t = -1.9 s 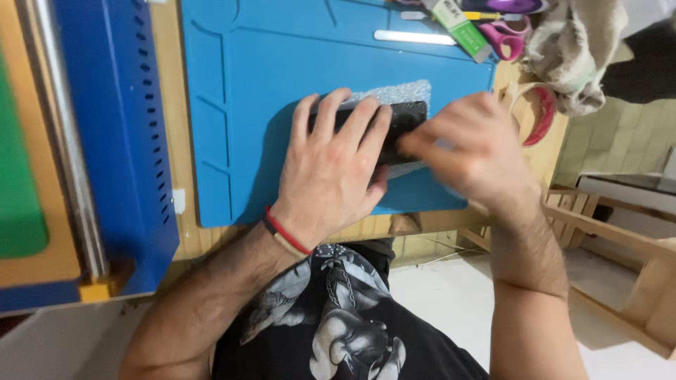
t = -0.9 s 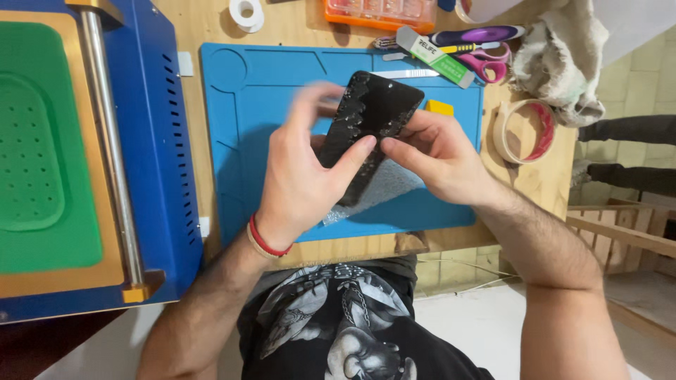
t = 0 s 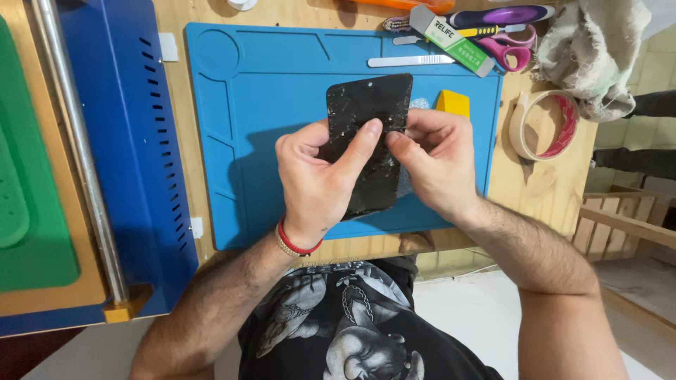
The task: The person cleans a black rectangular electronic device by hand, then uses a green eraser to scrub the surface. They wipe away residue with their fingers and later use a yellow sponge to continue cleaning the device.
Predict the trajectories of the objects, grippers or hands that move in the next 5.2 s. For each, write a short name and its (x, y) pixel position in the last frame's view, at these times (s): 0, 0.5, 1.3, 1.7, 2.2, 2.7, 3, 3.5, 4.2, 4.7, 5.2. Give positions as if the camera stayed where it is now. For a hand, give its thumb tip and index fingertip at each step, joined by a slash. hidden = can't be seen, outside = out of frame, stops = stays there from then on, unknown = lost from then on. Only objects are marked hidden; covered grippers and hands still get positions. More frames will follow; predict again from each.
cracked black phone screen: (367, 146) (367, 146) (365, 145) (366, 146) (367, 143) (363, 146) (363, 146) (360, 161) (375, 159) (378, 170) (380, 171)
left hand: (374, 125)/(373, 139) (374, 123)/(375, 123) (370, 120)/(373, 122) (371, 121)/(371, 133) (372, 120)/(371, 136) (369, 119)/(370, 121) (380, 117)/(371, 124) (359, 123)/(355, 119) (345, 136)/(343, 113) (376, 138)/(361, 126) (368, 141)/(365, 145)
right hand: (387, 131)/(382, 138) (388, 128)/(394, 150) (387, 131)/(379, 138) (382, 124)/(409, 154) (391, 139)/(381, 138) (387, 130)/(384, 145) (392, 121)/(388, 135) (377, 137)/(383, 127) (403, 133)/(402, 123) (378, 152)/(379, 132) (382, 153)/(382, 138)

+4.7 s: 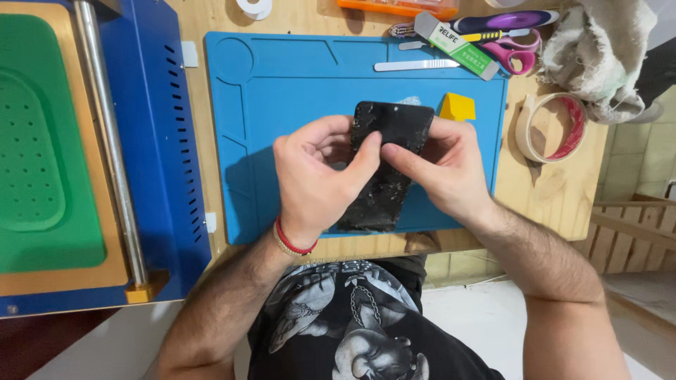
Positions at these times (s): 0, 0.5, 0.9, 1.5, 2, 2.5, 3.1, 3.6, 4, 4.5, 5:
left hand: (380, 137)/(366, 126) (373, 140)/(370, 144) (369, 142)/(371, 142) (372, 136)/(366, 142) (379, 137)/(369, 145) (363, 139)/(365, 141) (375, 141)/(374, 136) (386, 149)/(380, 135) (381, 148)/(378, 138) (374, 153)/(379, 136) (382, 143)/(362, 116)
right hand: (383, 152)/(384, 133) (387, 153)/(388, 139) (387, 151)/(388, 139) (388, 151)/(389, 137) (385, 152)/(387, 134) (387, 152)/(388, 137) (401, 145)/(396, 134) (400, 153)/(397, 141) (398, 154)/(394, 138) (402, 149)/(400, 132) (396, 144)/(400, 133)

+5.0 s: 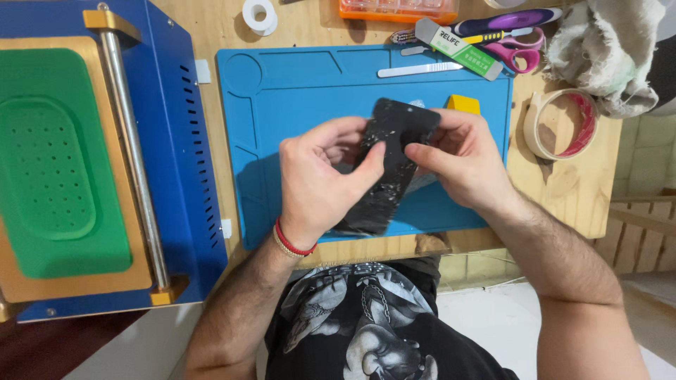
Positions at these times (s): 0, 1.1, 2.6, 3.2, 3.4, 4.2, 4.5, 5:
cracked black phone screen: (387, 167) (369, 174) stops
left hand: (386, 147)/(367, 122) (370, 203)/(370, 146) stops
right hand: (402, 147)/(405, 136) (390, 163)/(386, 133) (391, 204)/(380, 164) (393, 214)/(391, 176) (389, 211)/(387, 170) (381, 219)/(386, 173) (375, 216)/(382, 168) (382, 219)/(388, 173)

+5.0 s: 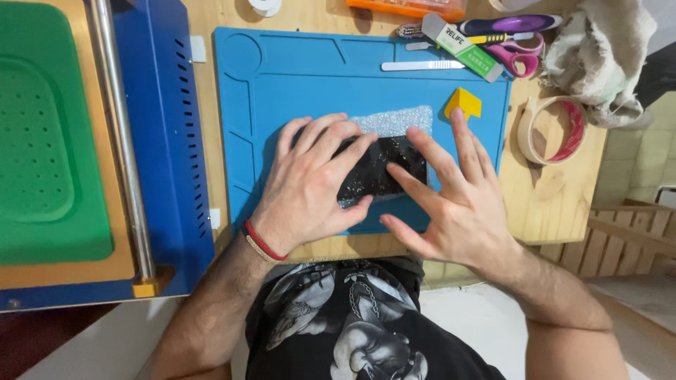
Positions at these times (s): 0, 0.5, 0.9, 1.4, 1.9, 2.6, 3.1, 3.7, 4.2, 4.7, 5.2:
green and white RELIFE scraper tool: (462, 47) (462, 47) (462, 47) (462, 47) (462, 47) (462, 47) (462, 47) (462, 47) (463, 41) (506, 58) (434, 169)
left hand: (368, 198)/(374, 139) (368, 199)/(372, 139) (368, 198)/(374, 142) (366, 202)/(371, 140) (368, 198)/(372, 139) (369, 199)/(372, 139) (370, 199)/(374, 139) (369, 198)/(375, 136) (373, 209)/(376, 137) (367, 215)/(369, 134) (366, 224)/(363, 141)
right hand: (381, 215)/(389, 169) (382, 219)/(391, 171) (375, 211)/(383, 161) (373, 206)/(382, 162) (373, 213)/(380, 155) (375, 215)/(387, 163) (383, 209)/(392, 149) (392, 217)/(387, 152) (455, 36)/(473, 17) (490, 49)/(483, 29) (419, 174)/(406, 167)

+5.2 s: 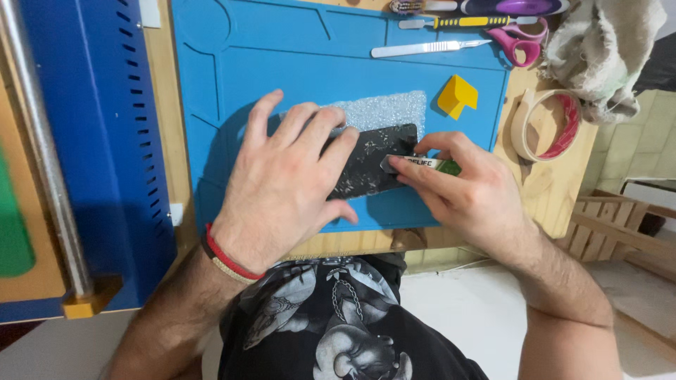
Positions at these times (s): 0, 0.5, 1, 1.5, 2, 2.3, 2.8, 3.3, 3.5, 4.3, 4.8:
green and white RELIFE scraper tool: (425, 165) (413, 165) (414, 157) (411, 157) (434, 157) (424, 153) (416, 144) (421, 137) (416, 135) (416, 132) (421, 141)
left hand: (350, 223)/(349, 132) (370, 192)/(364, 130) (365, 191)/(366, 130) (366, 190)/(364, 129) (353, 194)/(366, 131) (354, 193)/(365, 132) (352, 194)/(364, 131) (352, 193)/(364, 131) (353, 197)/(364, 132) (355, 195)/(367, 97) (354, 194)/(366, 96)
right hand: (409, 169)/(395, 161) (390, 163)/(386, 154) (388, 155)/(384, 146) (383, 152)/(381, 150) (402, 160)/(402, 153) (387, 155)/(388, 150) (380, 148)/(379, 146) (384, 143)/(384, 138) (383, 147)/(382, 140) (378, 139)/(375, 132) (381, 151)/(380, 146)

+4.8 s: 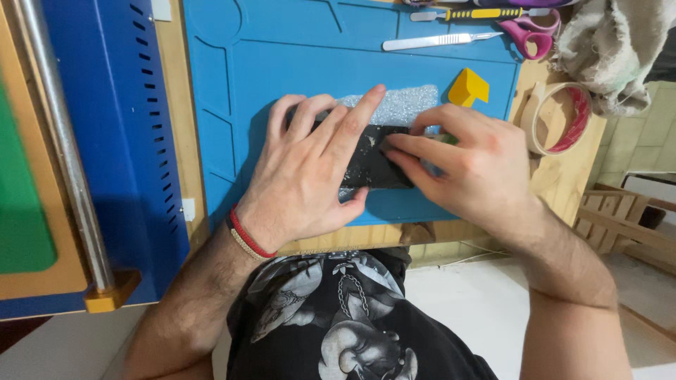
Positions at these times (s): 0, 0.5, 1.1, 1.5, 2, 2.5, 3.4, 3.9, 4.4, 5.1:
green and white RELIFE scraper tool: (433, 133) (422, 135) (435, 179) (421, 178) (398, 177) (395, 172) (403, 178) (410, 183) (414, 180) (408, 181)
left hand: (363, 187)/(378, 88) (363, 188)/(374, 91) (363, 214)/(366, 100) (363, 215)/(366, 97) (350, 191)/(366, 96) (357, 204)/(369, 101) (328, 188)/(327, 120) stops
right hand: (390, 144)/(390, 139) (381, 148)/(379, 141) (392, 180)/(394, 174) (379, 180)/(383, 174) (355, 183)/(359, 174) (355, 177)/(359, 175) (362, 178)/(366, 175) (367, 189)/(374, 185) (370, 185)/(374, 181) (365, 187)/(369, 178)

